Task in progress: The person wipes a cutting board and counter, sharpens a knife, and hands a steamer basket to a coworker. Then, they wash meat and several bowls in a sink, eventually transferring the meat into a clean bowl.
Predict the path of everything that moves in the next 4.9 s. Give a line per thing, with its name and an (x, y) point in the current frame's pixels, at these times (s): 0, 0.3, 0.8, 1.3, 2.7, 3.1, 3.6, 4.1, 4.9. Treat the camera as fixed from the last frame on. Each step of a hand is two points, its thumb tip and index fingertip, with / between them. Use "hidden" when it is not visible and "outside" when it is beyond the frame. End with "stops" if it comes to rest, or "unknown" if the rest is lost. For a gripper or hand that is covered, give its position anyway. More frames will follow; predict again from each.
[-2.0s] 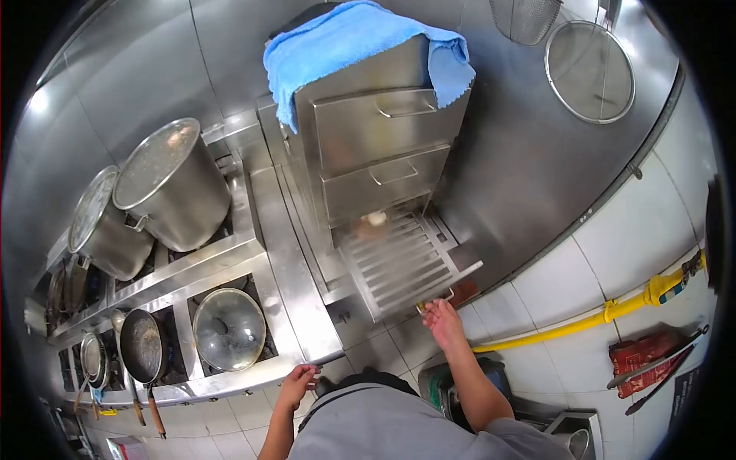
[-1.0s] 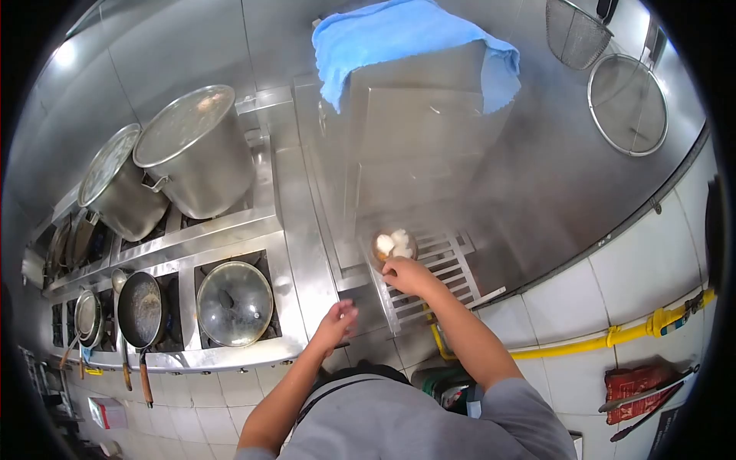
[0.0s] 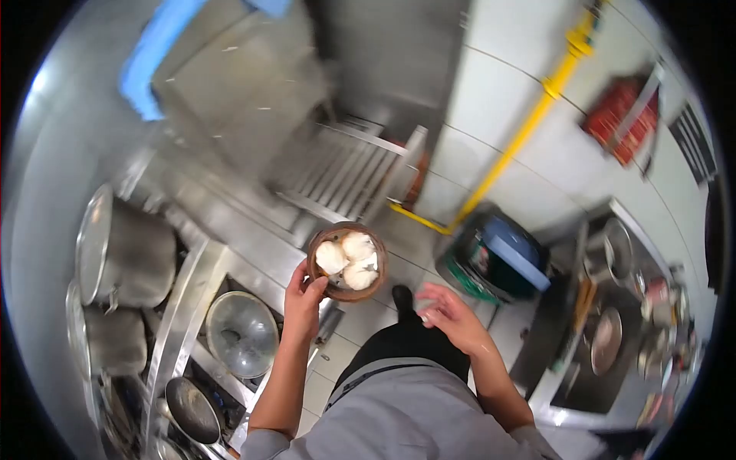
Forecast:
bottom steel steamer drawer: (347, 172) (347, 172) (347, 172) (347, 172) (347, 172) (347, 172) (347, 172) (347, 172) (321, 158)
bamboo steamer basket with buns: (346, 261) (502, 374) (586, 458) (623, 450) hidden hidden hidden hidden hidden
left hand: (324, 276)/(317, 257) (454, 352)/(454, 336) (565, 433)/(569, 421) (623, 432)/(621, 428) (641, 422)/(639, 422) (591, 444)/(587, 446) (497, 457)/(495, 457) (337, 457)/(337, 455) (351, 426)/(351, 426)
right hand: (428, 310)/(426, 286) (493, 376)/(501, 349) outside/(566, 447) outside outside (579, 451)/(576, 450) (534, 459)/(527, 456) (482, 318)/(462, 321) (338, 156)/(338, 167)

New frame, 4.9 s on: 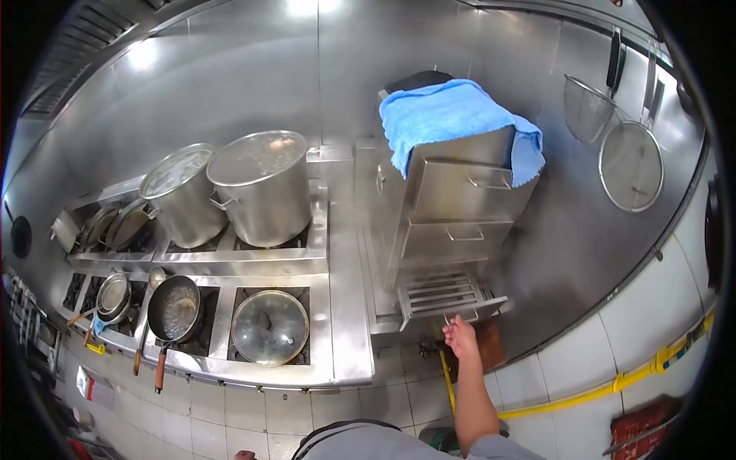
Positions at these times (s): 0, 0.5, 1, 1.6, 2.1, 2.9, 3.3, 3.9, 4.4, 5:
bottom steel steamer drawer: (446, 298) (443, 285) (440, 272) stops
middle steel steamer drawer: (455, 242) (455, 242) (458, 239) (468, 286) (464, 268) (453, 240) stops

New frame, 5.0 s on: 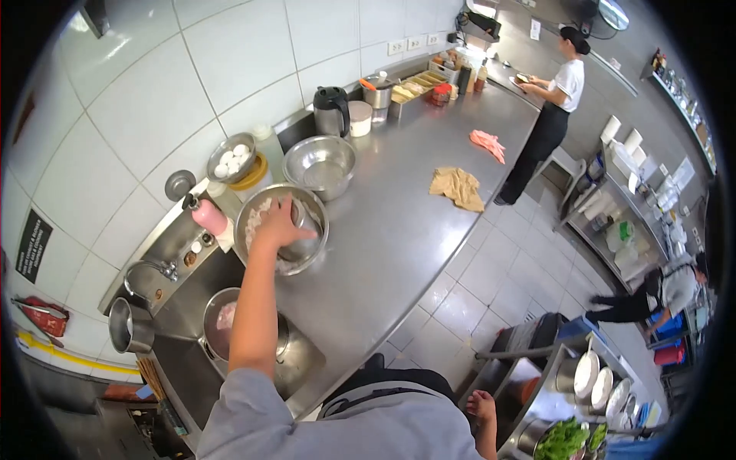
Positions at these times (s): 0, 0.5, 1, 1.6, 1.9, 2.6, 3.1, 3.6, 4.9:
small straight-sided steel pot: (297, 228) (269, 210) (334, 293) (324, 291) (329, 296) stops
perforated steel colander: (281, 230) (281, 230) (281, 230) (281, 230) (282, 229) (249, 202) (228, 299) (254, 282) (277, 251)
pile of chopped pale meat: (256, 223) (256, 223) (256, 223) (256, 223) (280, 234) (251, 206) (228, 301) (249, 290) (268, 264)
left hand: (311, 229)/(284, 187) (283, 218)/(246, 180) (307, 310)/(317, 283) (298, 304)/(296, 307) (258, 277)/(251, 275) (211, 237)/(203, 234) (227, 337)/(220, 332) (244, 331)/(231, 326) (262, 302)/(241, 287)
right hand: (471, 391)/(471, 390) (484, 271)/(481, 273) (368, 261)/(352, 254) (303, 238)/(294, 214) (299, 208)/(295, 184) (282, 163)/(287, 164) (245, 238)/(234, 201) (272, 306)/(241, 283) (299, 285)/(283, 250)

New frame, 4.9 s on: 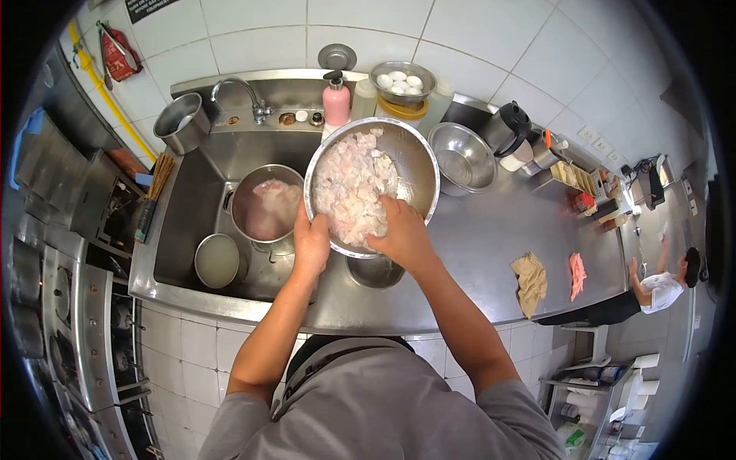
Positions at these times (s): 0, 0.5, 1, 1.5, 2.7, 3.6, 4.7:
pile of chopped pale meat: (354, 190) (357, 188) (361, 186) (368, 191) (361, 193) (365, 201) (363, 208)
right hand: (368, 236)/(384, 195) (375, 248)/(383, 225) (373, 228)/(383, 208) (374, 259)/(370, 239) (379, 269)/(369, 263) (387, 210)/(394, 192) (385, 205)/(392, 185)

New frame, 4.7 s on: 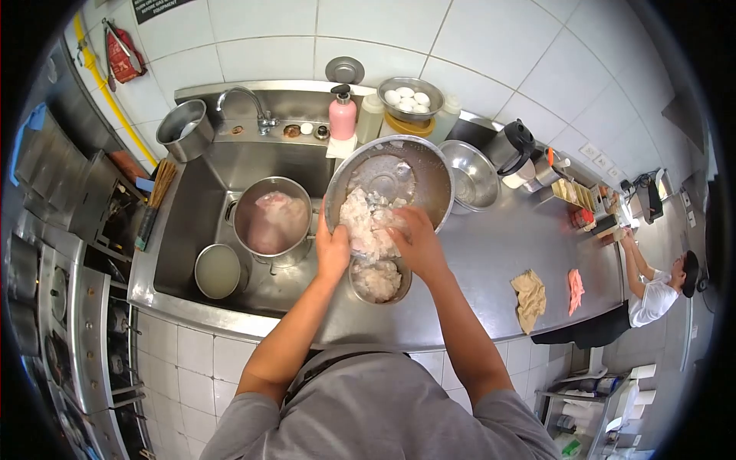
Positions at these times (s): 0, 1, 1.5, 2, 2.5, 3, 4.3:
perforated steel colander: (389, 198) (405, 203) (397, 203) (400, 204) (408, 213) (408, 206) (385, 195)
pile of chopped pale meat: (368, 227) (375, 228) (375, 228) (375, 267) (374, 265) (371, 278) (368, 276)
left hand: (341, 227)/(333, 196) (351, 228)/(345, 198) (345, 225)/(341, 198) (348, 228)/(347, 201) (350, 234)/(348, 205) (351, 226)/(345, 196) (332, 222)/(332, 213)
right hand: (392, 227)/(400, 207) (385, 229)/(398, 210) (380, 290)/(378, 270) (373, 245)/(366, 229) (370, 247)/(381, 226) (375, 279)/(375, 258) (376, 283)/(371, 267)

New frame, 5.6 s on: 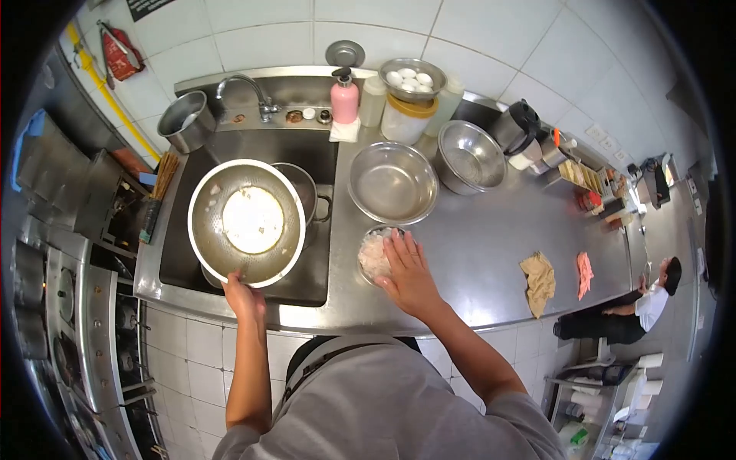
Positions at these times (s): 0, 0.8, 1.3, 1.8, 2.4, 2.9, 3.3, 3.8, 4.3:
perforated steel colander: (246, 223) (227, 214) (273, 199) (206, 212) (268, 196) (231, 221) (211, 199) (222, 246) (239, 267)
steel mixing bowl: (393, 183) (393, 183) (393, 183) (393, 183) (393, 183) (393, 183) (393, 183) (364, 169) (237, 193)
left hand: (238, 267)/(231, 257) (210, 256)/(185, 231) (247, 226)/(247, 219) (224, 222)/(231, 220) (241, 235)/(251, 242) (216, 227)/(227, 224) (200, 216)/(208, 214) (195, 233)/(198, 221) (230, 243)/(240, 230)
right hand: (377, 277)/(387, 239) (384, 273)/(378, 236) (285, 249)/(297, 240) (223, 234)/(223, 195) (279, 221)/(286, 212) (245, 224)/(249, 213) (290, 192)/(289, 191) (330, 189)/(327, 184) (245, 197)/(249, 189)

